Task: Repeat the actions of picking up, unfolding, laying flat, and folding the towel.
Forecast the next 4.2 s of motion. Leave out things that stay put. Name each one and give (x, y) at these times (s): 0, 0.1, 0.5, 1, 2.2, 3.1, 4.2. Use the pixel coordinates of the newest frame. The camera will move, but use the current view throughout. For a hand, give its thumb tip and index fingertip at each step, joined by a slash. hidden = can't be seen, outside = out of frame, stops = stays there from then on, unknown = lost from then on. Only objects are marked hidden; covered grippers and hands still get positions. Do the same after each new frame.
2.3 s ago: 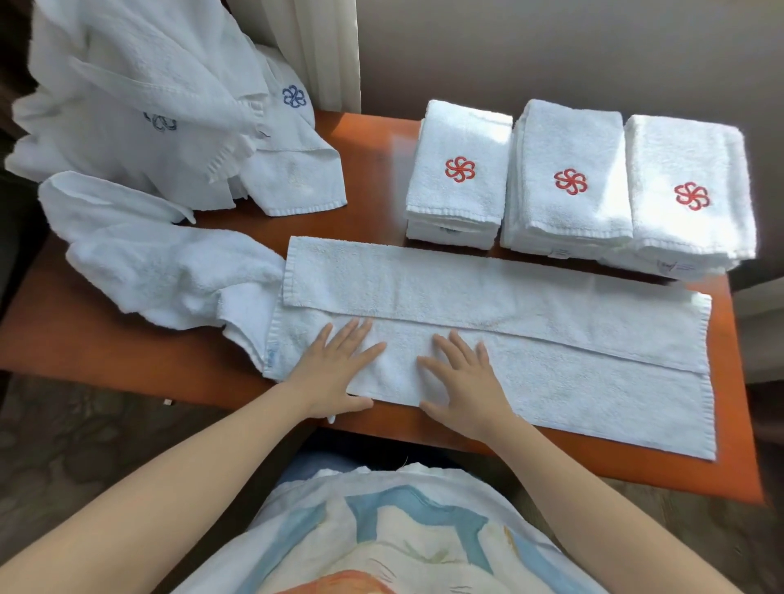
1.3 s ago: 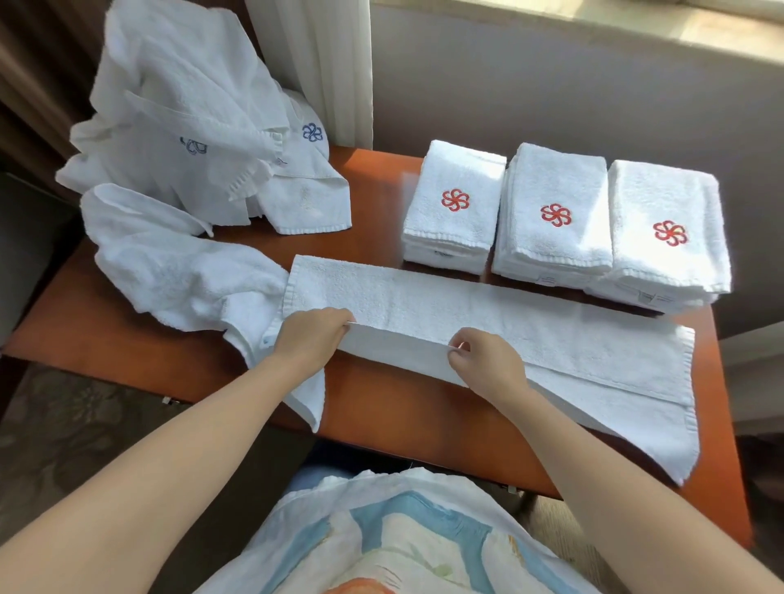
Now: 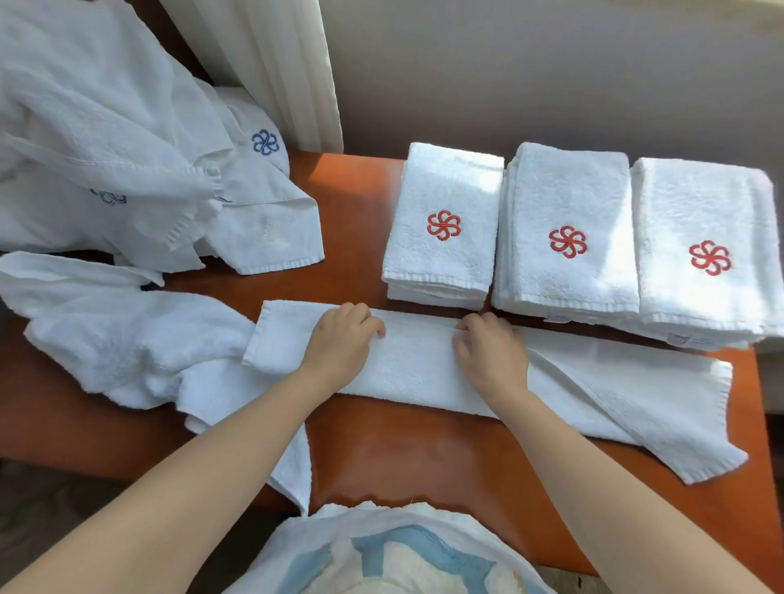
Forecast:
white towel with red flower logo: (490, 374) (493, 374) (490, 375) (445, 367) (504, 377) (502, 381) (532, 396)
left hand: (357, 332)/(376, 328) (378, 348)/(398, 341) (462, 382)/(485, 364) (554, 395)/(585, 385) (622, 358)/(612, 359) (612, 427)/(619, 378) (473, 405)/(474, 361)
right hand: (467, 334)/(466, 332) (476, 347)/(470, 329) (542, 406)/(533, 369) (635, 460)/(643, 426) (734, 401)/(720, 398) (663, 449)/(659, 391) (538, 440)/(533, 390)

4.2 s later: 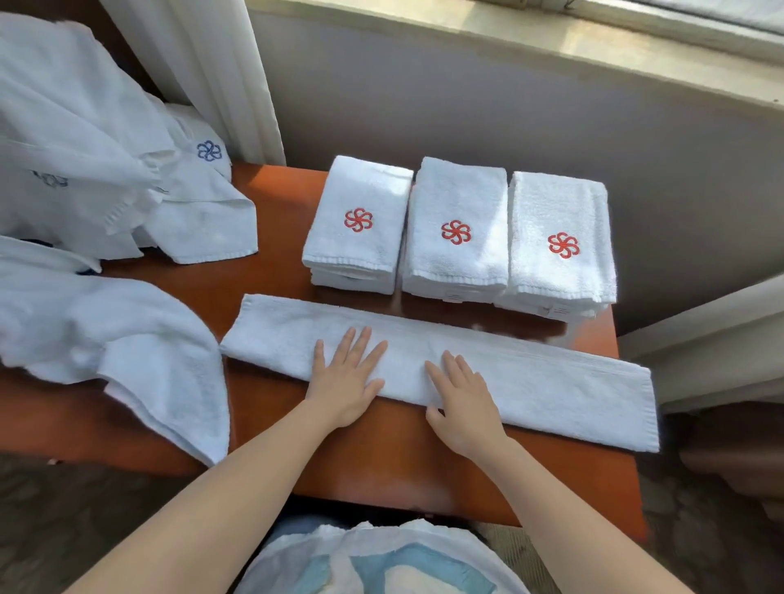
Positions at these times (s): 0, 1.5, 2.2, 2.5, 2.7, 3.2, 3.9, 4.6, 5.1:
white towel with red flower logo: (429, 363) (424, 365) (425, 367) (428, 367) (456, 372) (488, 374) (493, 373) (482, 369) (470, 370)
left hand: (379, 373)/(381, 335) (262, 354)/(255, 329) (270, 337)/(260, 318) (304, 320)/(306, 296) (347, 331)/(345, 303) (422, 319)/(423, 327) (409, 367)/(425, 333) (442, 373)/(447, 326) (552, 413)/(559, 370)
right hand: (432, 399)/(429, 357) (332, 366)/(344, 326) (331, 369)/(344, 327) (338, 353)/(342, 329) (366, 334)/(358, 326) (430, 345)/(425, 350) (454, 376)/(467, 354) (482, 375)/(501, 354) (603, 415)/(618, 394)

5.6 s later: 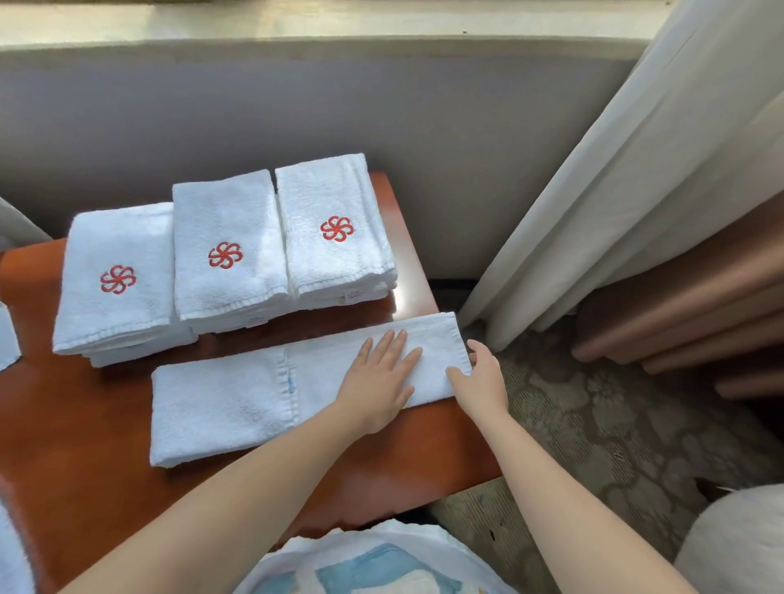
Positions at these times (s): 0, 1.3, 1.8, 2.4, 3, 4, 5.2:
white towel with red flower logo: (312, 385) (234, 408) (202, 404) (203, 404) (208, 400) (213, 426) (172, 476)
left hand: (411, 379)/(418, 342) (253, 358)/(250, 371) (176, 374)/(184, 373) (160, 393)/(148, 395) (210, 415)/(212, 365) (194, 423)/(199, 389) (181, 446)/(153, 400)
right hand: (455, 366)/(471, 339) (280, 374)/(253, 352) (256, 370)/(232, 357) (241, 401)/(248, 350) (249, 393)/(259, 348) (258, 401)/(268, 352) (217, 477)/(240, 387)

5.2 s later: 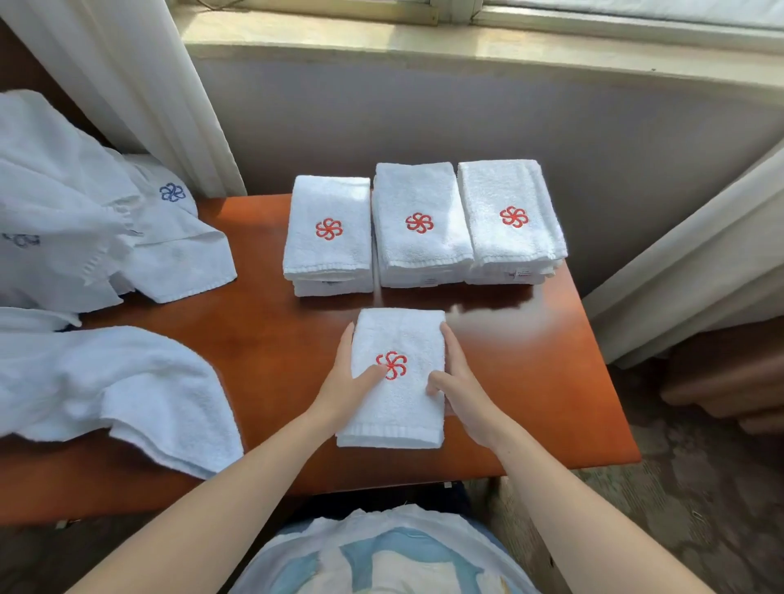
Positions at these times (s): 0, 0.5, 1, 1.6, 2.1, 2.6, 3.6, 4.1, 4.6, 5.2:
white towel with red flower logo: (396, 376) (310, 322) (300, 223) (326, 211) (327, 210) (330, 217) (328, 208) stops
white towel with red flower logo: (110, 386) (110, 386) (110, 386) (110, 386) (110, 386) (110, 386) (132, 381) (139, 390) (163, 397) (238, 369)
left hand: (385, 361)/(360, 323) (290, 329)/(275, 278) (277, 233)/(274, 186) (309, 227)/(305, 189) (309, 219)/(301, 174) (315, 230)/(320, 184) (149, 414)/(146, 374) (149, 415)/(150, 426) (188, 356)/(178, 350) (272, 307)/(255, 315)
right hand: (426, 387)/(435, 325) (355, 332)/(341, 265) (345, 239)/(338, 171) (358, 222)/(354, 179) (354, 226)/(350, 182) (353, 252)/(351, 194) (207, 385)/(178, 361) (174, 446)/(178, 395) (214, 329)/(195, 341) (345, 300)/(331, 303)

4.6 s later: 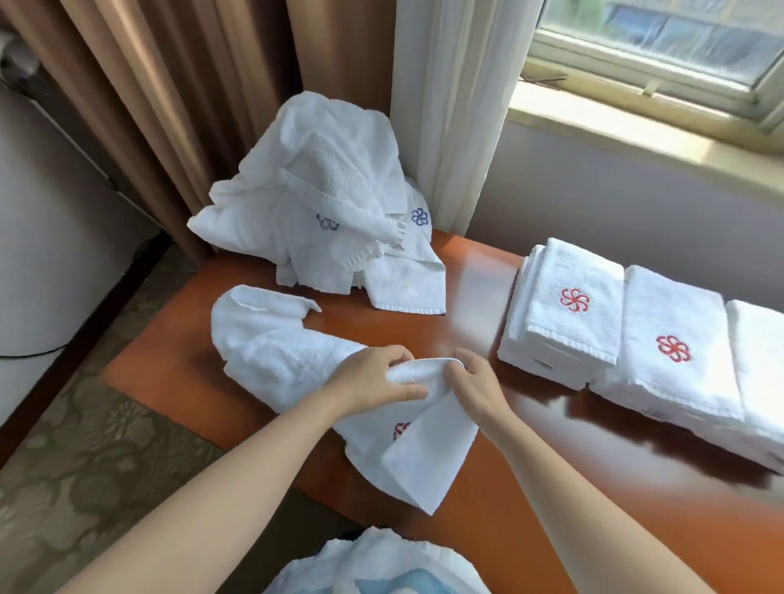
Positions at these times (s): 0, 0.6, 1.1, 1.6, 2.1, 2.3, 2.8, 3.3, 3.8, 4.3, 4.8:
white towel with red flower logo: (337, 386) (412, 394) (521, 415) (630, 383) (578, 468) (583, 484) (560, 512) (631, 515) (654, 514) (649, 525) (606, 521)
left hand: (428, 387)/(413, 373) (514, 378)/(488, 375) (638, 350)/(590, 361) (720, 338)/(651, 365) (645, 538)/(604, 540) (658, 579)/(624, 578) (646, 502)/(648, 487) (658, 460)/(662, 447) (510, 444)/(517, 409) (512, 414)/(520, 416) (543, 417)/(534, 409)
right hand: (450, 370)/(438, 377) (583, 404)/(567, 399) (652, 429)/(653, 428) outside outside outside (687, 561)/(666, 497) (715, 508)/(717, 475) (555, 453)/(534, 413) (545, 460)/(536, 433) (637, 429)/(661, 433)

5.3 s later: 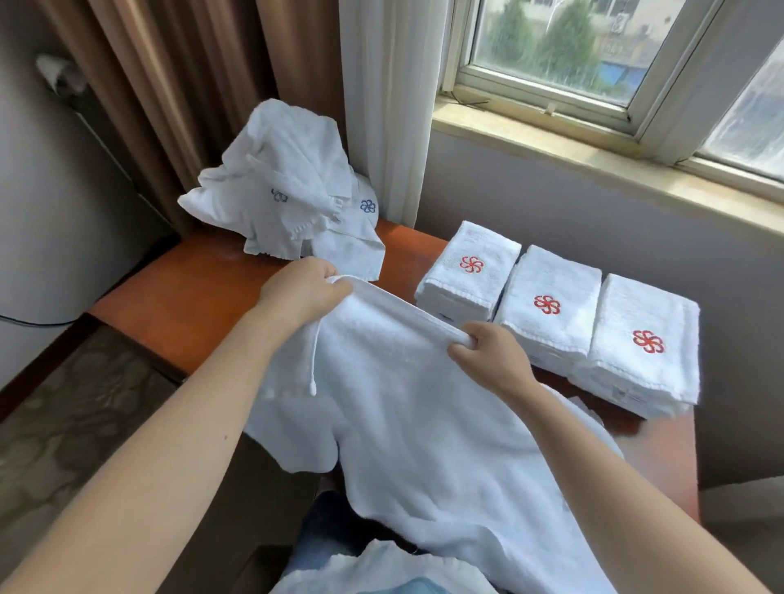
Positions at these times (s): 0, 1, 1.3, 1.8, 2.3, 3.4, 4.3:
white towel with red flower logo: (423, 429) (397, 393) (388, 386) (376, 383) (373, 401) (402, 403) (422, 401)
left hand: (340, 281)/(323, 288) (369, 249)/(373, 252) (373, 248)/(378, 252) (340, 261)/(347, 272) (364, 324)/(368, 338) (512, 433)/(518, 427) (540, 445)/(556, 461)
right hand: (460, 348)/(479, 352) (505, 351)/(502, 352) (498, 340)/(498, 341) (482, 358)/(483, 355) (467, 408)/(457, 402) (587, 446)/(591, 437) (616, 447)/(638, 447)

